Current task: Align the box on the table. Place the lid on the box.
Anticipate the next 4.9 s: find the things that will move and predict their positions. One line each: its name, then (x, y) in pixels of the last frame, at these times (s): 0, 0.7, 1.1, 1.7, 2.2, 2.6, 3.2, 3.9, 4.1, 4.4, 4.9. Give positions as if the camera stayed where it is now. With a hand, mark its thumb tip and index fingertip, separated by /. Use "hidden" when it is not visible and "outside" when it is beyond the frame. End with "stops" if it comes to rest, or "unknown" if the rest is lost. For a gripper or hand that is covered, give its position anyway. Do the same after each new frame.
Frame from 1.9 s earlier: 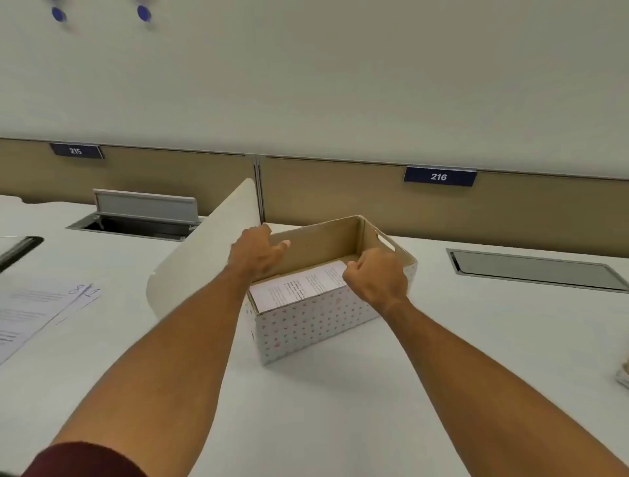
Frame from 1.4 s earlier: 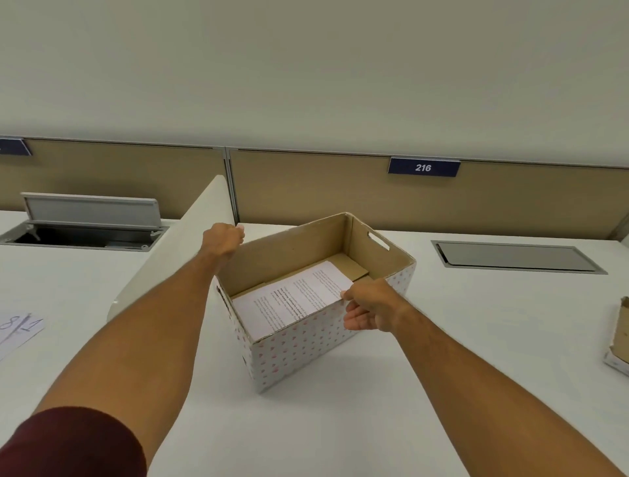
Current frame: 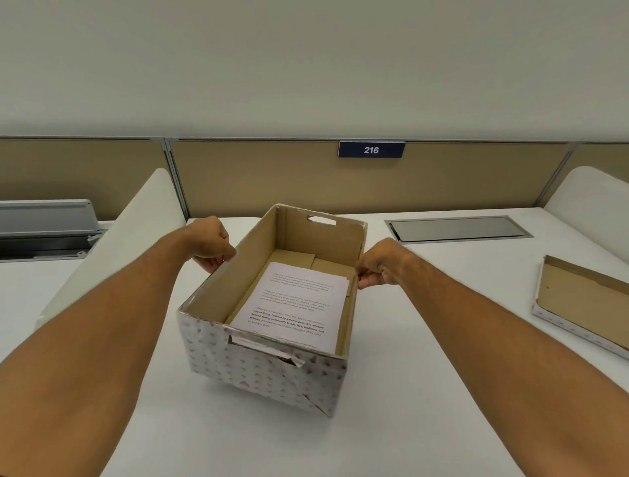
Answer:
cardboard box with pink heart pattern: (280, 310) (418, 319) (478, 322) (484, 320) (487, 323) (498, 326) stops
box lid with pink heart pattern: (585, 303) (585, 303) (585, 303) (585, 303) (585, 303) (585, 303) (585, 303) (585, 303) (585, 303) outside outside
left hand: (229, 255)/(225, 260) (343, 285)/(342, 290) (406, 296)/(408, 302) (413, 305)/(411, 312) (416, 305)/(416, 312) (450, 277)/(412, 257) (558, 282)/(514, 225) outside/(598, 250) outside/(596, 271) (628, 337)/(579, 292) (618, 341)/(568, 299)
right hand: (358, 273)/(359, 274) (472, 273)/(475, 275) (515, 272)/(523, 274) (527, 277)/(529, 277) (522, 276)/(529, 276) (526, 268)/(533, 248) (581, 285)/(599, 240) outside outside outside/(626, 327) outside

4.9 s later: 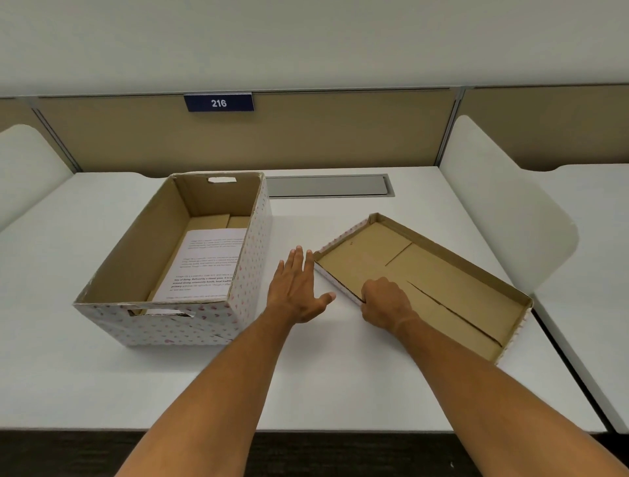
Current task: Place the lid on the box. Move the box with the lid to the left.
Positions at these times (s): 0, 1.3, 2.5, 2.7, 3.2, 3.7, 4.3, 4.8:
box lid with pink heart pattern: (425, 284) (414, 182) (151, 234) (106, 229) (82, 219) (100, 220) (113, 221) (119, 220)
left hand: (334, 290)/(309, 249) (318, 212)/(327, 213) (138, 197)/(137, 204) (125, 199)/(124, 208) (130, 205)/(130, 212) (136, 211)/(132, 219) stops
right hand: (369, 301)/(369, 297) (449, 103)/(436, 102) (286, 199)/(288, 201) (264, 204)/(265, 207) (252, 204)/(257, 208) (252, 208)/(258, 214) (250, 210)/(254, 215) (247, 207)/(256, 214)

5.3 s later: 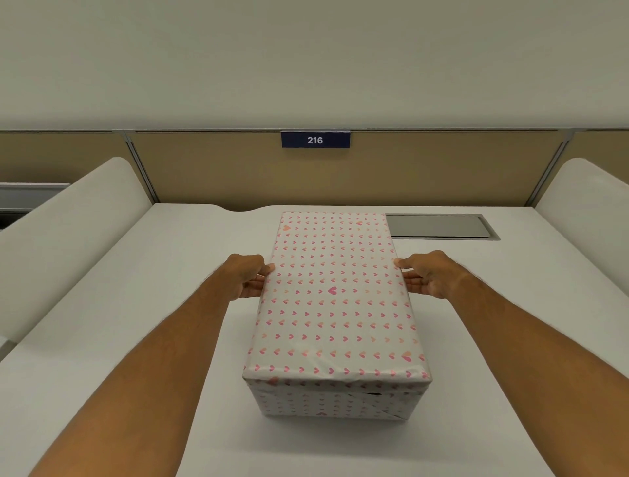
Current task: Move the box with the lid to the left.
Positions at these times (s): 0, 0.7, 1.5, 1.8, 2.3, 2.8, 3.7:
cardboard box with pink heart pattern: (335, 401) (334, 401) (335, 400) (336, 401) (336, 393) (297, 367) (136, 301)
box lid with pink heart pattern: (334, 293) (334, 292) (334, 291) (333, 292) (329, 287) (288, 269) (154, 227)
left hand: (274, 271)/(267, 274) (270, 289)/(265, 287) (272, 273)/(268, 277) (276, 269)/(268, 272) (271, 266)/(266, 269) (229, 249)/(224, 252) (109, 206)/(105, 209)
right hand: (392, 264)/(398, 268) (400, 292)/(406, 294) (395, 277)/(402, 282) (390, 268)/(397, 271) (387, 260)/(390, 263) (341, 239)/(344, 242) (202, 208)/(208, 210)

